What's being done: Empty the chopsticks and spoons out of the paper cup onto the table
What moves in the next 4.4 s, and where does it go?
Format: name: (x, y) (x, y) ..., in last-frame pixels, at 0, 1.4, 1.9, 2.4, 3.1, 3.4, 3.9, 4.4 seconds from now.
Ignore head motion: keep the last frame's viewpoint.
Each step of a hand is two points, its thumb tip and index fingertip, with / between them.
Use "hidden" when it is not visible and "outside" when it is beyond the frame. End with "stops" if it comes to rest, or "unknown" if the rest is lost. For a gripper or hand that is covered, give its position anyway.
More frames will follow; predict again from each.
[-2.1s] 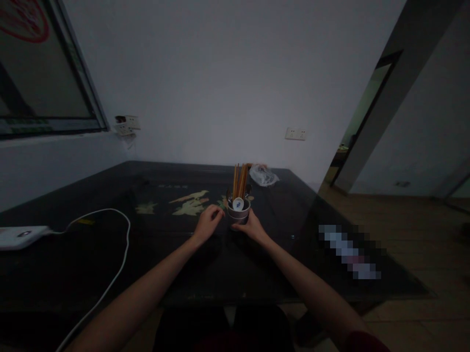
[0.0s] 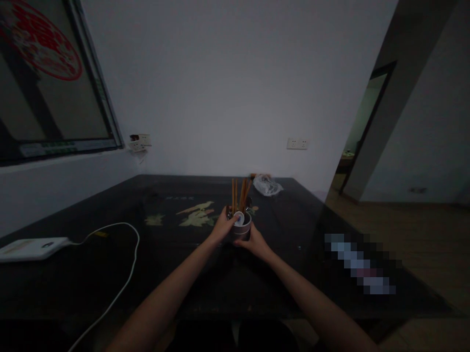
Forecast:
white spoon and chopsticks bunch: (236, 213) (239, 215) (240, 215) (239, 216) (240, 215) (239, 215) (239, 214) (219, 199)
left hand: (239, 215)/(235, 209) (242, 217)/(239, 214) (242, 218)/(240, 215) (242, 217)/(240, 215) (242, 217)/(241, 215) (241, 216)/(240, 213) (239, 211)/(242, 207) (217, 196)/(228, 200)

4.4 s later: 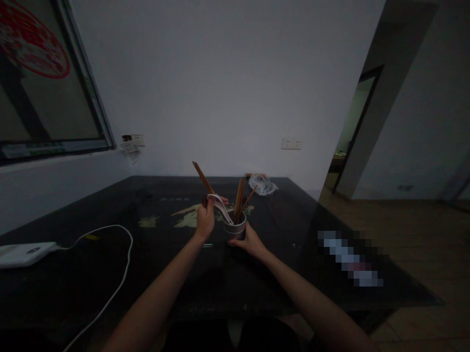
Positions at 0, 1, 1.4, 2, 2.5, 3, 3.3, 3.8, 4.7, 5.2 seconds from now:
white spoon and chopsticks bunch: (214, 198) (180, 210) (179, 219) (179, 220) (178, 223) (178, 223) (178, 224) (175, 226) stops
left hand: (212, 196)/(223, 200) (188, 212)/(185, 213) (182, 221)/(183, 219) (179, 222)/(179, 220) (176, 223)/(176, 219) (181, 221)/(174, 218) (181, 218)/(174, 216) (222, 210)/(224, 207) (245, 211)/(244, 211) (242, 209)/(244, 207)

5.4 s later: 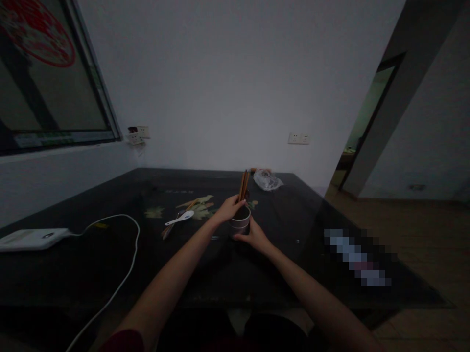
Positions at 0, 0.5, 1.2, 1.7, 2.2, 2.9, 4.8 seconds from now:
chopsticks and metal spoon bunch: (242, 194) (216, 178) (168, 200) (174, 205) (174, 210) (173, 213) (173, 214)
left hand: (246, 201)/(247, 202) (222, 175)/(223, 182) (173, 205)/(171, 202) (179, 209)/(176, 207) (183, 212)/(175, 211) (181, 212)/(174, 211) (179, 211)/(174, 209)

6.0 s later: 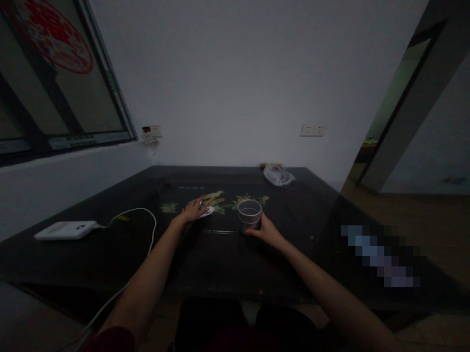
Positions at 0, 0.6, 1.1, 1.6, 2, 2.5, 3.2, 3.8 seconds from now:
paper cup: (250, 215) (250, 214) (249, 212) (198, 182) (169, 195) (174, 199) stops
left hand: (209, 208)/(205, 199) (247, 228)/(247, 207) (252, 230)/(246, 206) (206, 193)/(196, 182) (179, 198)/(163, 194) (183, 203)/(169, 198) (183, 205)/(170, 199) (177, 194)/(155, 187)
right hand: (246, 232)/(252, 210) (246, 230)/(252, 210) (247, 231)/(250, 207) (252, 223)/(250, 209) (253, 227)/(249, 222) (253, 228)/(249, 224) stops

